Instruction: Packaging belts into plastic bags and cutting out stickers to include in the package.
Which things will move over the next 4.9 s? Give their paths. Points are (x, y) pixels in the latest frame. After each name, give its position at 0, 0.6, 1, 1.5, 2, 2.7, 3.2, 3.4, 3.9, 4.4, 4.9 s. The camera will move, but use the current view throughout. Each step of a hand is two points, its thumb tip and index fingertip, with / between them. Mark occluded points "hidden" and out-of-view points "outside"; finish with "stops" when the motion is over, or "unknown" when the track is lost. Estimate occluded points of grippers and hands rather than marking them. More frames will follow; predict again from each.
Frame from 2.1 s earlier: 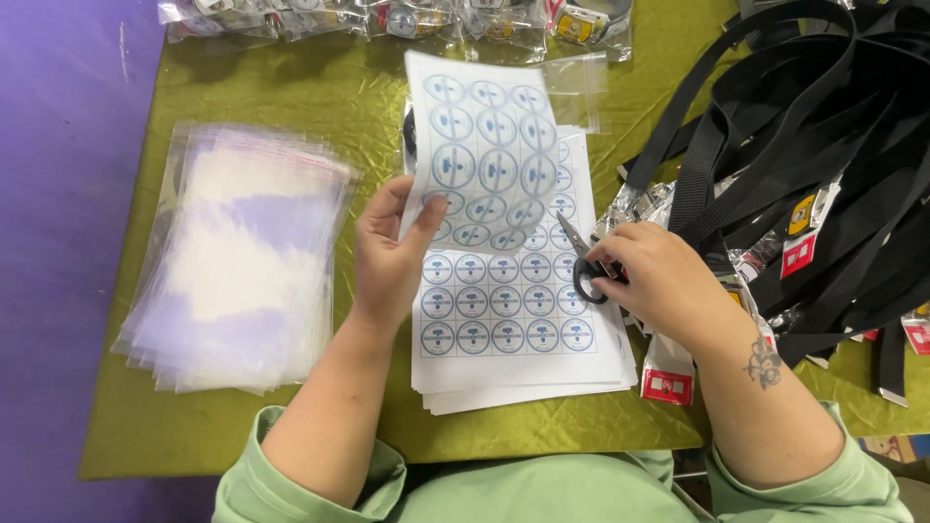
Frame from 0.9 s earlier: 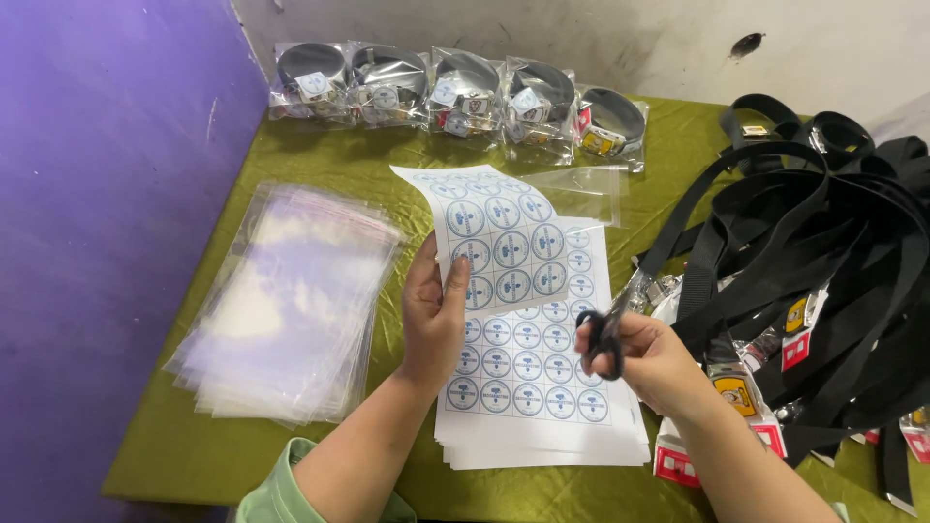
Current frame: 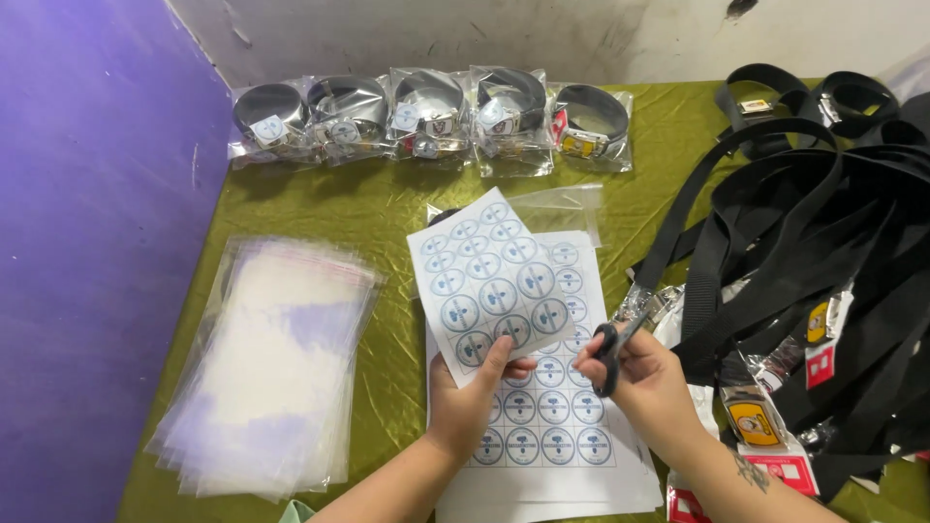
black-handled scissors: (616, 346) (557, 403) (572, 401) (573, 404) (572, 403) (567, 402) (564, 397) (563, 395) (563, 394) (564, 393) (569, 383)
left hand: (508, 340)/(506, 325) (508, 338)/(484, 294) (520, 346)/(507, 302) (526, 356)/(513, 314) (527, 356)/(517, 314) (524, 356)/(510, 313) (522, 356)/(506, 312) (523, 355)/(507, 309) (522, 354)/(505, 308) (521, 354)/(500, 303) (439, 301)/(483, 274)
right hand: (584, 366)/(590, 353) (555, 431)/(531, 418) (570, 422)/(541, 414) (570, 426)/(547, 415) (569, 427)/(548, 416) (559, 427)/(549, 420) (559, 424)/(552, 425) (557, 421)/(552, 425) (552, 416)/(554, 427) (552, 420)/(558, 428) (554, 408)/(568, 414)

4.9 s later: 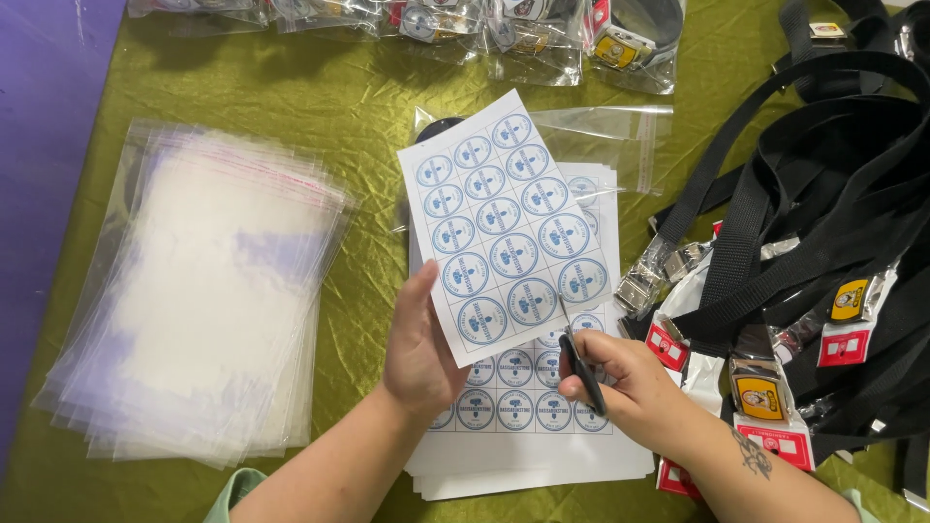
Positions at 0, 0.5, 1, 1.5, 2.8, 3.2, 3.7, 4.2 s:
black-handled scissors: (575, 353) (573, 355) (572, 355) (577, 361) (586, 366) (589, 369) stops
sheet of round blue stickers: (504, 230) (487, 216) (491, 230) (498, 234) (512, 247) (522, 251) (527, 257) (532, 260)
left hand: (432, 268)/(483, 231) (506, 291)/(499, 263) (504, 296)/(496, 265) (511, 300)/(504, 266) (521, 309)/(512, 268) (527, 315)/(520, 273) (531, 320)/(525, 278) (536, 326)/(528, 281)
right hand: (559, 383)/(571, 384) (556, 384)/(565, 383) (557, 386)/(566, 387) (560, 387)/(570, 386) (561, 385)/(595, 387) (565, 386)/(572, 381) (567, 385)/(561, 369) (572, 388)/(574, 370)

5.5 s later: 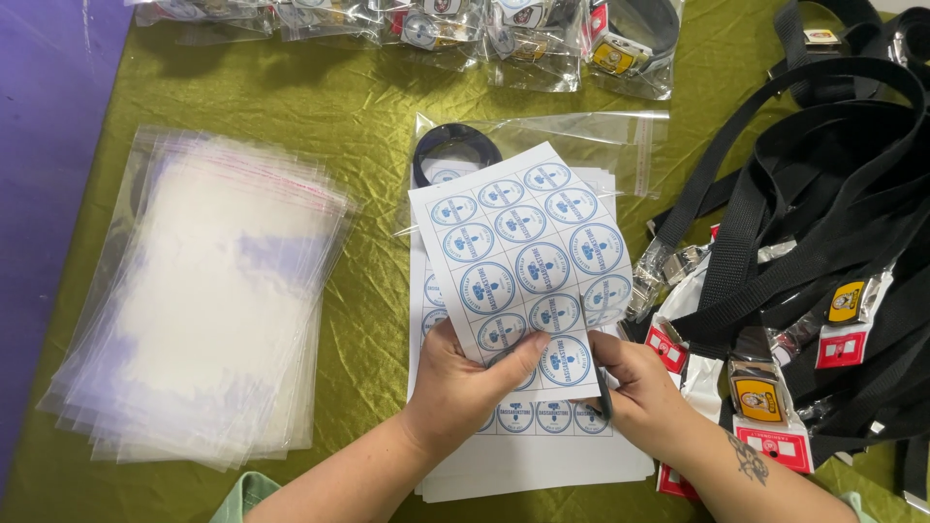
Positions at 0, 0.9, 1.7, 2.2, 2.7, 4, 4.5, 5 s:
sheet of round blue stickers: (533, 272) (539, 276) (510, 264) (516, 278) (518, 282) (517, 293) (527, 315) (529, 319)
left hand: (541, 341)/(532, 293) (547, 345)/(544, 300) (507, 317)/(508, 283) (524, 325)/(499, 278) (527, 326)/(510, 280) (502, 311)/(489, 262) (517, 315)/(503, 265) (520, 320)/(506, 282)
right hand: (571, 384)/(548, 345) (572, 372)/(560, 354) (567, 380)/(583, 387) (567, 385)/(576, 383) (566, 387)/(578, 383) (567, 385)/(560, 371) (564, 386)/(574, 382) (568, 388)/(592, 387)

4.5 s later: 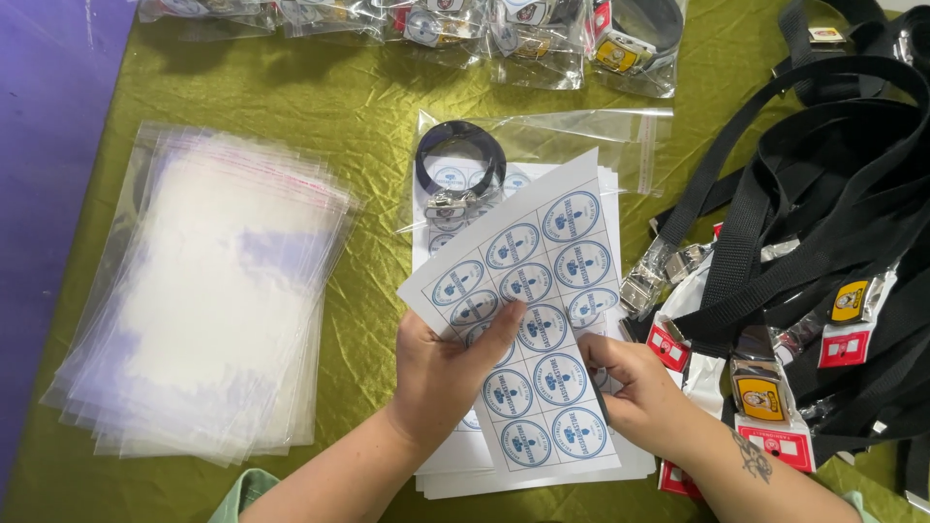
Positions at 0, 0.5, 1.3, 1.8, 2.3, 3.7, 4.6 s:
sheet of round blue stickers: (529, 312) (530, 317) (541, 322) (527, 323) (531, 335) (543, 355) (549, 363)
left hand: (519, 312)/(505, 263) (522, 318)/(508, 279) (535, 329)/(520, 286) (510, 316)/(510, 306) (516, 316)/(512, 293) (532, 327)/(524, 296) (539, 332)/(532, 297)

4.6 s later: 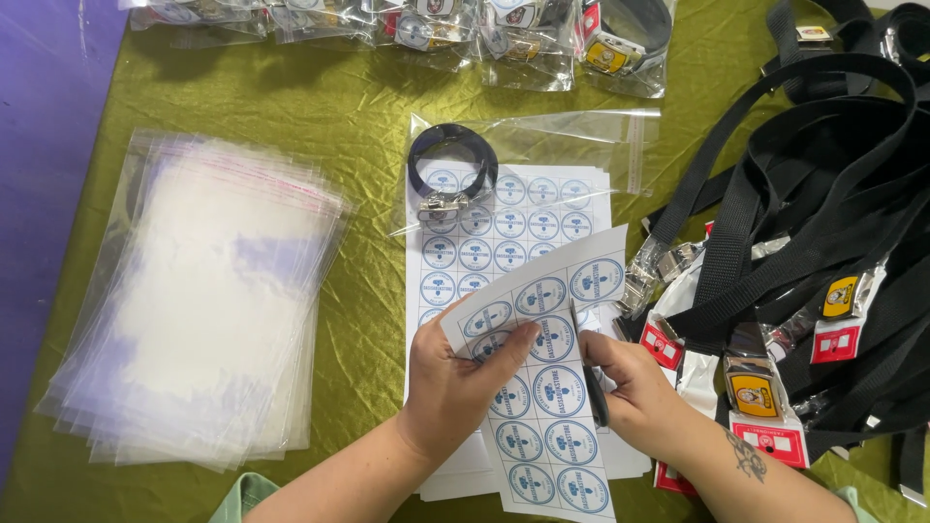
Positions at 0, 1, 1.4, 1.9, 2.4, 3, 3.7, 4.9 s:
black-handled scissors: (589, 366) (592, 366) (580, 370) (581, 367) (580, 367) (578, 364) (579, 361) (613, 308)
sheet of round blue stickers: (543, 363) (543, 366) (527, 370) (531, 379) (527, 377) (527, 384) (522, 392) (507, 381)
narrow strip of round blue stickers: hidden hidden hidden hidden hidden hidden (561, 288) (536, 265)
left hand: (533, 333)/(526, 297) (532, 338)/(523, 327) (506, 302)/(489, 265) (516, 316)/(501, 273) (514, 314)/(497, 271) (520, 316)/(506, 274) (526, 321)/(515, 280) (483, 305)/(499, 261)
right hand: (566, 383)/(569, 374) (570, 376)/(555, 359) (562, 381)/(578, 388) (560, 386)/(560, 380) (566, 385)/(575, 384) (565, 383)/(578, 380) (564, 377)/(579, 380) (579, 327)/(585, 333)

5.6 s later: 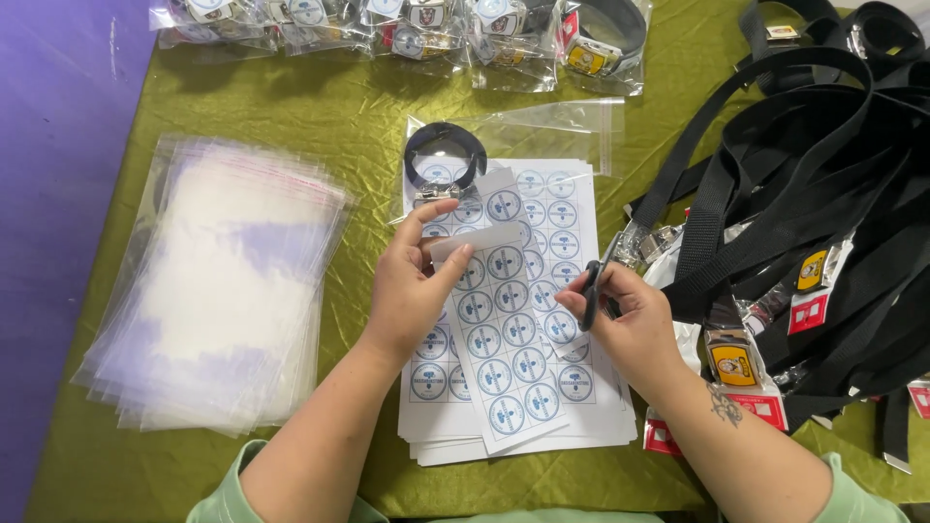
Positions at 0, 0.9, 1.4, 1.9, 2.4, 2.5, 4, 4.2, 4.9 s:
black-handled scissors: (596, 283) (630, 260) (650, 255) (642, 259) (626, 263) (622, 267) (630, 290) (611, 302) (555, 354)
narrow strip of round blue stickers: (520, 240) (520, 240) (520, 240) (519, 246) (495, 248) (503, 263) (501, 287) (480, 323) (424, 295)
left hand: (465, 256)/(454, 208) (510, 307)/(512, 255) (491, 288)/(509, 268) (504, 262)/(504, 218) (472, 259)/(449, 201) (483, 267)/(466, 208) (552, 306)/(547, 322) (562, 304)/(543, 301) (494, 288)/(479, 295)
right hand: (556, 296)/(568, 292) (587, 267)/(594, 266) (605, 255)/(609, 253) (598, 262)/(600, 260) (581, 276)/(584, 257) (578, 280)/(578, 262) (586, 289)/(592, 306) (562, 310)/(573, 320) (546, 378)/(523, 362)

